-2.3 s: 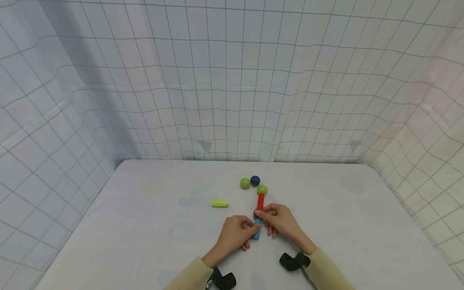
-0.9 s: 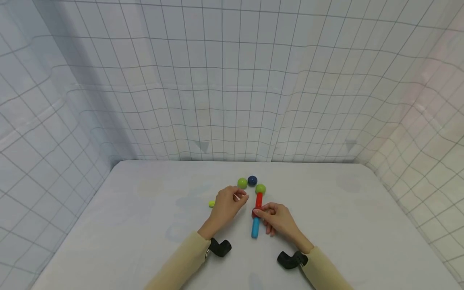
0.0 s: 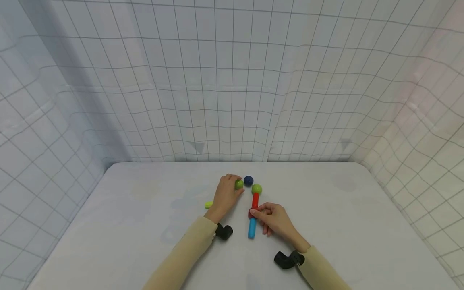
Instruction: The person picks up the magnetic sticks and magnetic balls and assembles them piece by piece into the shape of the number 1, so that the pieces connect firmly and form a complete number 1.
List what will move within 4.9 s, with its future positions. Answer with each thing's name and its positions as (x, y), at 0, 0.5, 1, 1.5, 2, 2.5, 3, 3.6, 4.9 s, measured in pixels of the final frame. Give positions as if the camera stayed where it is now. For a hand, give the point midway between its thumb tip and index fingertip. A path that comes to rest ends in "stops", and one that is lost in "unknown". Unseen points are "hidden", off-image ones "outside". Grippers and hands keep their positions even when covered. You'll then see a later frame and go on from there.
green magnetic ball: (239, 184) (238, 186) (236, 187) (236, 190) (237, 199) (235, 208) (233, 215) (234, 223) (244, 238)
left hand: (235, 184) (234, 186) (232, 187) (230, 191) (231, 199) (230, 207) (228, 215) (228, 222) (238, 239)

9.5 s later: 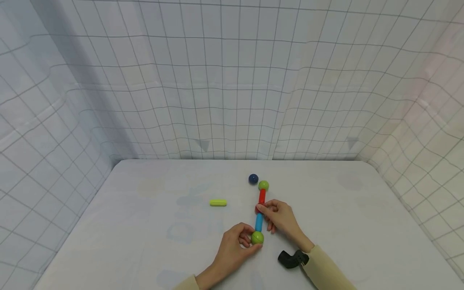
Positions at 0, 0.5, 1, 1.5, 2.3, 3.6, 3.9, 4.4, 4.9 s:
green magnetic ball: (257, 238) (258, 237) (259, 234) (260, 230) (259, 226) stops
yellow-green magnetic stick: (218, 202) (218, 202) (218, 202) (218, 202) (218, 202) (226, 209) (229, 213) (239, 224) (245, 231)
light blue magnetic stick: (259, 222) (259, 221) (261, 218) (260, 214) (260, 211) stops
red magnetic ball: (260, 209) (260, 208) (260, 205) (261, 202) (260, 198) stops
red magnetic stick: (262, 197) (262, 195) (263, 192) (263, 190) (262, 187) stops
green magnetic ball: (263, 185) (264, 185) (263, 182) (263, 180) (263, 177) stops
left hand: (251, 238) (251, 238) (251, 237) (250, 234) (236, 221) (223, 208) (225, 212) (235, 218) (241, 223)
right hand: (252, 208) (252, 207) (253, 204) (253, 202) (252, 199) stops

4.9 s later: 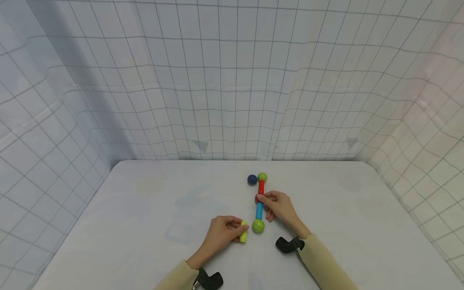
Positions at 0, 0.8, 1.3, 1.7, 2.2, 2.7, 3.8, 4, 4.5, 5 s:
yellow-green magnetic stick: (244, 232) (248, 237) (254, 241) (256, 241) stops
left hand: (240, 225) (243, 230) (249, 235) (251, 235) (251, 233) (251, 232) (251, 231) (251, 230) (237, 206) (238, 180)

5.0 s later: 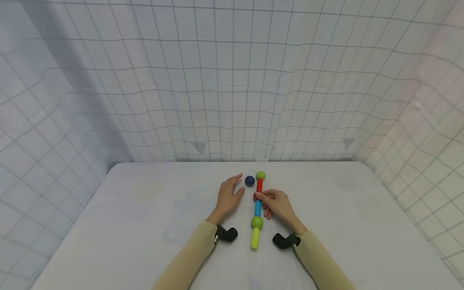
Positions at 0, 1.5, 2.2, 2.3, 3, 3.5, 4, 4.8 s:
green magnetic ball: (257, 222) (256, 223) (254, 219) (253, 217) (246, 209) stops
yellow-green magnetic stick: (255, 238) (255, 239) (252, 235) (251, 233) (245, 223) stops
dark blue magnetic ball: (249, 180) (236, 199) (231, 211) stops
light blue magnetic stick: (258, 209) (258, 209) (255, 206) (254, 204) (247, 196) stops
red magnetic ball: (257, 197) (258, 196) (255, 194) (253, 192) (246, 185) stops
red magnetic stick: (260, 185) (259, 186) (256, 183) (254, 182) (247, 175) stops
green magnetic ball: (260, 176) (260, 175) (257, 173) (256, 172) (248, 166) stops
left hand: (236, 181) (232, 198) (227, 210) stops
right hand: (250, 196) (249, 196) (246, 194) (245, 193) (239, 185) (239, 184) (240, 184) (243, 210)

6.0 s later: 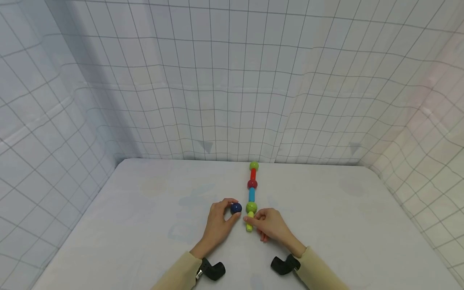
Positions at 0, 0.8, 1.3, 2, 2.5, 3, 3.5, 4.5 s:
dark blue magnetic ball: (236, 209) (236, 208) (236, 208) (236, 209) (235, 209) (238, 219) (239, 228) (246, 235)

